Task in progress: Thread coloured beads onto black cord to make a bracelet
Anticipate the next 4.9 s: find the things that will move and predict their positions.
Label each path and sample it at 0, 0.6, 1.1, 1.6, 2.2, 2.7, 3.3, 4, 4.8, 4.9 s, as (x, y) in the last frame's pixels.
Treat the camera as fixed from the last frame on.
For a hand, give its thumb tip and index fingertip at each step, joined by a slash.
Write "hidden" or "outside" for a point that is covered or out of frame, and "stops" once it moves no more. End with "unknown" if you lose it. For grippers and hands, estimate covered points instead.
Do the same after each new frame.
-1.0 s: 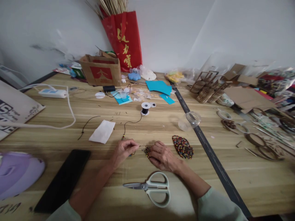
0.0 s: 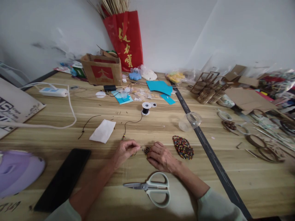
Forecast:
black cord strung with coloured beads: (129, 149) (128, 149) (123, 153) stops
left hand: (141, 148)/(139, 151) (141, 149)/(140, 152) (143, 153)/(143, 156) (143, 155)/(145, 158) stops

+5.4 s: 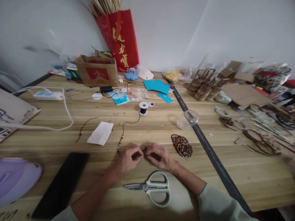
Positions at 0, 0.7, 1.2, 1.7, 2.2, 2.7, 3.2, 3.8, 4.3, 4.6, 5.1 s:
left hand: (140, 155)/(142, 158) (140, 156)/(142, 159) (141, 156)/(142, 159) (141, 155)/(143, 158) (142, 155)/(143, 158) (142, 156)/(144, 158) (142, 156)/(143, 158) (142, 157)/(145, 155) (142, 157)/(145, 155) (143, 158)/(145, 154) (143, 157)/(147, 150)

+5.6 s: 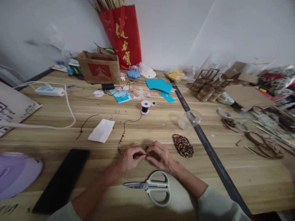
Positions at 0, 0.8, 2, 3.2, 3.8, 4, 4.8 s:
black cord strung with coloured beads: (122, 153) (122, 154) (129, 152) (123, 152) stops
left hand: (143, 155)/(145, 158) (144, 155)/(146, 158) (138, 147)/(137, 148) (142, 152)/(143, 155) (143, 154)/(145, 157) stops
right hand: (148, 159)/(147, 154) (149, 156)/(147, 157) (155, 148)/(152, 149) (153, 151)/(152, 153) (151, 154)/(151, 156) (150, 154)/(150, 156) (149, 155)/(148, 157)

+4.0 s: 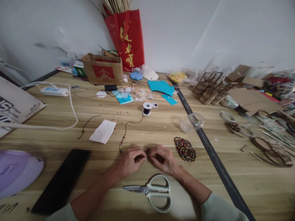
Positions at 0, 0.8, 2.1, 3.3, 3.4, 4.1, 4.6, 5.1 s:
black cord strung with coloured beads: (123, 155) (123, 155) (123, 155) (124, 155) (124, 155) (129, 157) (123, 155) (122, 155)
left hand: (145, 156)/(146, 160) (145, 156)/(146, 160) (145, 157)/(146, 161) (149, 161)/(149, 155) (149, 161)/(147, 160) (133, 147)/(139, 153) (147, 159)/(147, 161) (146, 158)/(146, 161)

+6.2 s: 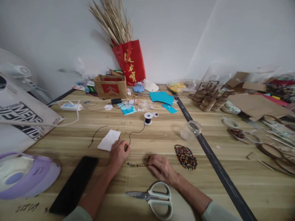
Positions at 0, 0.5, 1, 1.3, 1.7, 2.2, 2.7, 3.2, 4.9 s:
black cord strung with coloured beads: (128, 164) (128, 163) (127, 163) (125, 164) (129, 167) (129, 165) (129, 163) (128, 167) (120, 195)
left hand: (127, 146)/(128, 147) (126, 147)/(129, 147) (124, 148)/(126, 150) (128, 146)/(127, 152) (141, 153)/(139, 155) (139, 153)/(137, 157) (134, 155)/(132, 156) (129, 169)/(129, 170) (117, 195)/(120, 193)
right hand: (150, 167)/(148, 168) (150, 167)/(148, 167) (150, 166)/(148, 167) (149, 166)/(147, 167) (145, 161)/(141, 160) (139, 150)/(140, 153) (146, 124)/(149, 117) (151, 124)/(146, 112) (145, 116)/(144, 107)

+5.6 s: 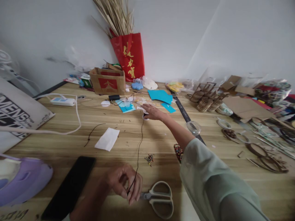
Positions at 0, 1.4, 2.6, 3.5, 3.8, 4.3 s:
black cord strung with coloured beads: hidden (125, 197) (132, 178) (134, 172) stops
right hand: (145, 117)/(140, 108) (143, 115)/(146, 111) (143, 164)/(143, 158) (149, 162)/(149, 163) (154, 158)/(151, 158) (146, 158)/(145, 157)

